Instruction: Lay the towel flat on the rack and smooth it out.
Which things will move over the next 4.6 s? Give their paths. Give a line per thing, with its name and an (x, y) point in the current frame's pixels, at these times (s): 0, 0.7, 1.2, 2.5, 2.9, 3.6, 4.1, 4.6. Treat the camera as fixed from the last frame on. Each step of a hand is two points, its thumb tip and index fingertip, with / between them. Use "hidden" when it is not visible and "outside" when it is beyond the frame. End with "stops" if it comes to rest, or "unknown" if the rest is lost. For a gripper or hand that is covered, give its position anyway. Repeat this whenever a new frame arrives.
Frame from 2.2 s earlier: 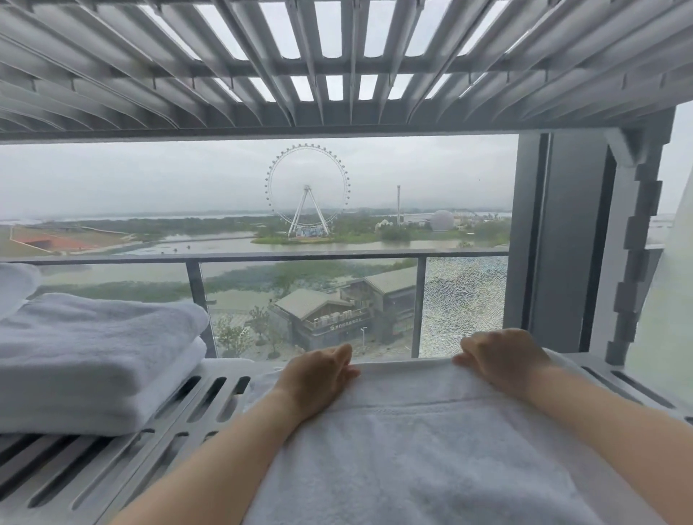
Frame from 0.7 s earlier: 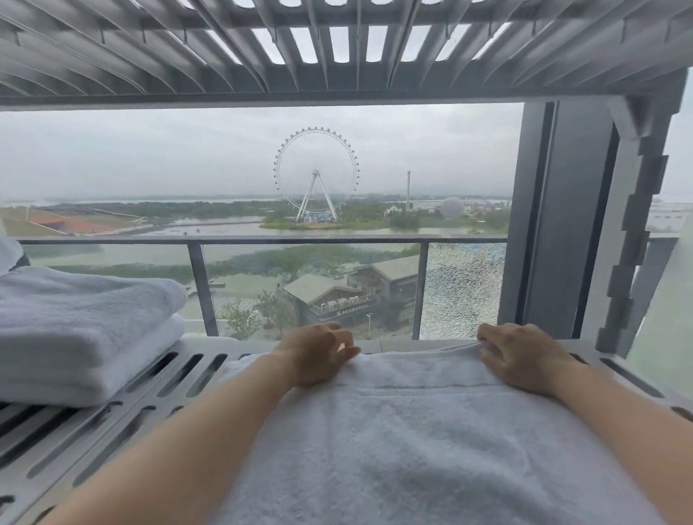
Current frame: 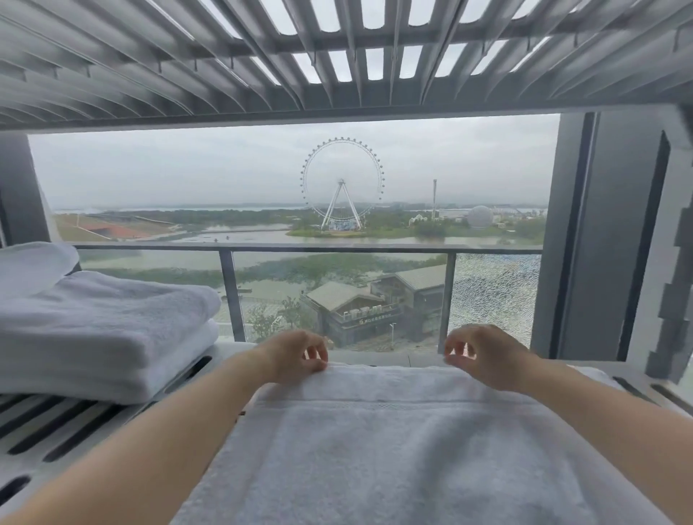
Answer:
white towel: (417, 460) (432, 454) (429, 453) (421, 458) (440, 453) (441, 454) (446, 467) (446, 467)
left hand: (325, 363)/(327, 363) (291, 357)/(288, 361) (281, 344)/(276, 367) (292, 351)/(303, 335) (391, 367)/(384, 368) (386, 353)/(375, 352) (442, 436)/(432, 399) (469, 482)/(447, 419)
right hand: (445, 358)/(446, 358) (293, 366)/(311, 367) (298, 359)/(306, 357) (428, 374)/(424, 362) (459, 367)/(462, 366) (475, 368)/(507, 376) (467, 438)/(461, 408) (501, 467)/(473, 422)

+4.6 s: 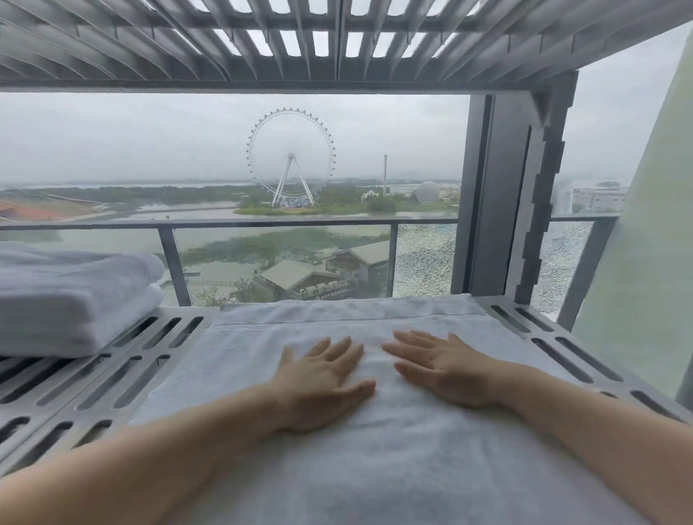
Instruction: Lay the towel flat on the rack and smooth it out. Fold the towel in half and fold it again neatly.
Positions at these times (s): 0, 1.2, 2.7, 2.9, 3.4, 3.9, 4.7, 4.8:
white towel: (363, 390) (363, 390) (378, 369) (376, 371) (369, 375) (372, 374) (386, 368) (391, 369)
left hand: (371, 376)/(362, 340) outside/(350, 513) (242, 373)/(259, 381) (260, 362)/(257, 378) (282, 374)/(254, 384) (330, 378)/(343, 347) (277, 410)/(309, 380) (275, 402)/(302, 381)
right hand: (395, 363)/(381, 340) outside (470, 368)/(446, 370) (467, 366)/(444, 370) (422, 367)/(436, 367) (382, 372)/(382, 370) (333, 390)/(345, 360) (313, 382)/(328, 365)

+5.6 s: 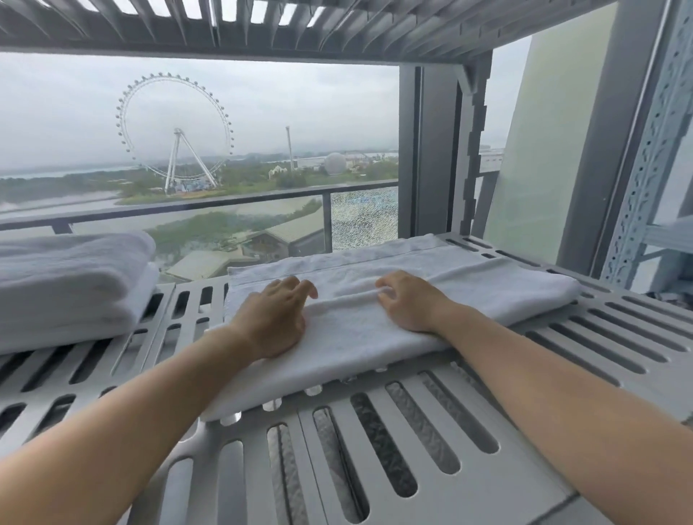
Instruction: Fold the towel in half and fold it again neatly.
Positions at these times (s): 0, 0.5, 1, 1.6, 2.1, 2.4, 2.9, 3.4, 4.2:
white towel: (368, 303) (376, 300) (374, 305) (372, 306) (367, 310) (369, 309) (372, 303) (383, 302) (367, 312)
left hand: (296, 307)/(315, 291) (407, 285)/(398, 283) (458, 268)/(448, 272) (465, 264)/(461, 262) (471, 270)/(476, 274) (417, 287)/(429, 282) (324, 296)/(315, 307) (291, 311)/(299, 295) (333, 292)/(315, 298)
right hand: (378, 292)/(374, 281) (435, 278)/(429, 277) (460, 270)/(464, 272) (483, 264)/(473, 262) (481, 263)/(476, 265) (463, 273)/(459, 274) (351, 299)/(349, 296) (348, 303)/(348, 296) (400, 276)/(428, 281)

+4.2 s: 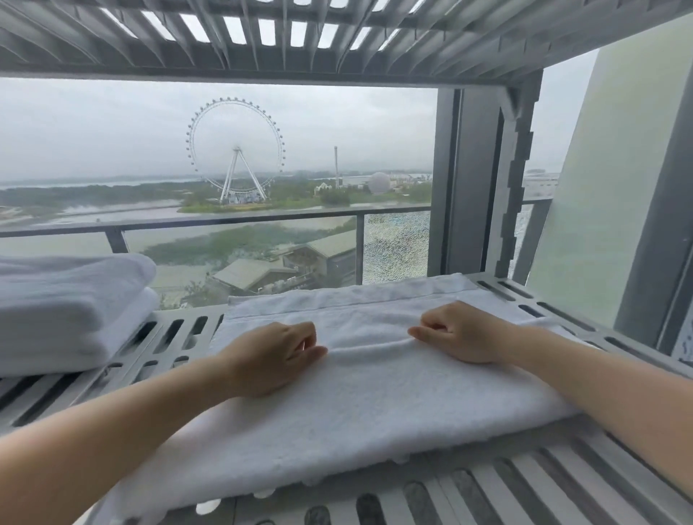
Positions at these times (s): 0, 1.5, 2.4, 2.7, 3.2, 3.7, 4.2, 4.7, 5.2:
white towel: (368, 368) (388, 356) (378, 358) (378, 358) (371, 364) (370, 361) (362, 362) (371, 367) (392, 383)
left hand: (325, 344)/(304, 349) (261, 362)/(252, 364) (365, 337)/(368, 316) (362, 310)/(356, 304) (346, 293)/(337, 284) (341, 294)/(330, 279) (334, 289)/(324, 277) (283, 287)/(296, 280) (210, 365)/(247, 363)
right hand: (410, 329)/(443, 340) (313, 348)/(325, 351) (401, 328)/(395, 307) (406, 294)/(402, 281) (385, 292)/(380, 280) (374, 291)/(372, 275) (382, 283)/(374, 266) (403, 290)/(417, 279) (503, 329)/(482, 321)

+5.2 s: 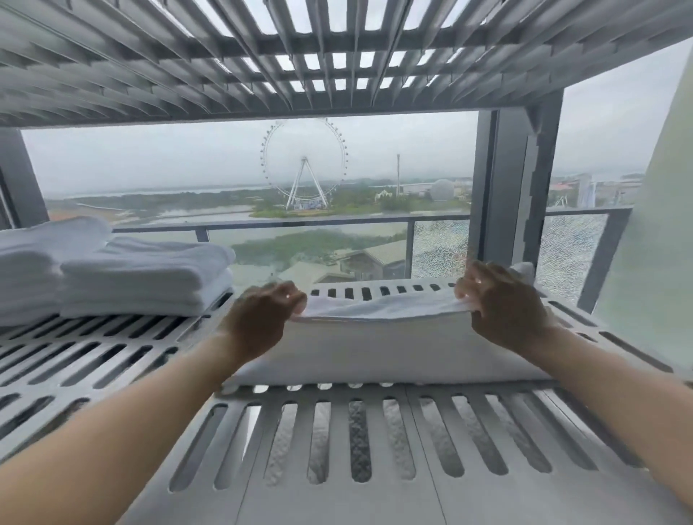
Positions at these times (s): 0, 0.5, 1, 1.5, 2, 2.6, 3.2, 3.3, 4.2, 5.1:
white towel: (390, 338) (404, 348) (394, 313) (393, 309) (393, 313) (399, 313) (383, 315) (383, 315) (388, 315) (396, 307)
left hand: (268, 311)/(291, 312) (301, 361)/(313, 340) (297, 326)/(310, 313) (326, 316)/(330, 308) (331, 326)/(329, 320) (398, 276)/(398, 287) (415, 288)/(411, 282) (413, 287)/(408, 282) (393, 270)/(381, 263) (464, 298)/(466, 295)
right hand: (486, 308)/(467, 300) (502, 338)/(476, 329) (473, 315)/(471, 310) (462, 310)/(442, 307) (471, 310)/(462, 311) (459, 269)/(452, 284) (453, 292)/(439, 285) (453, 289)/(440, 284) (449, 273)/(458, 276) (501, 320)/(491, 304)

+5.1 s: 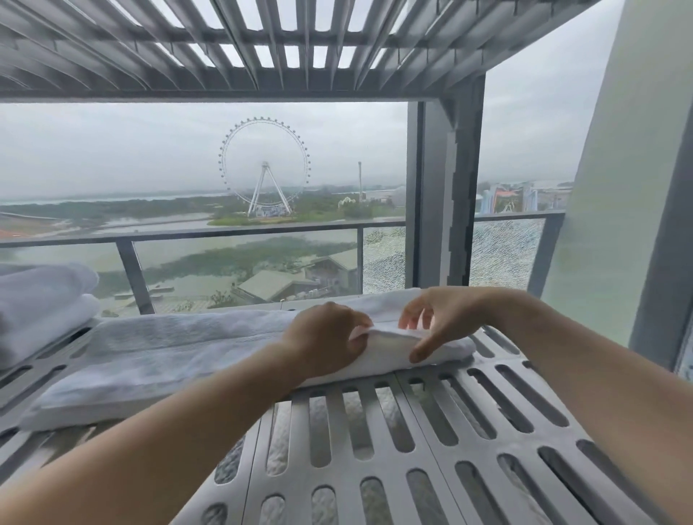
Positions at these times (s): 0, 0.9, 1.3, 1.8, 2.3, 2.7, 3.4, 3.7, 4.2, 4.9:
left hand: (365, 329)/(373, 323) (397, 342)/(383, 341) (330, 314)/(338, 308) (276, 339)/(269, 311) (210, 340)/(190, 315) (204, 347)/(204, 318) (264, 344)/(257, 316) (325, 328)/(318, 307) (322, 327)/(317, 303) (296, 319)/(289, 288)
right hand: (408, 357)/(400, 334) (439, 325)/(401, 324) (370, 308)/(368, 315) (324, 322)/(328, 305) (227, 344)/(235, 319) (215, 347)/(237, 318) (320, 328)/(325, 309) (349, 318)/(353, 303) (359, 315)/(360, 301) (324, 311)/(327, 295)

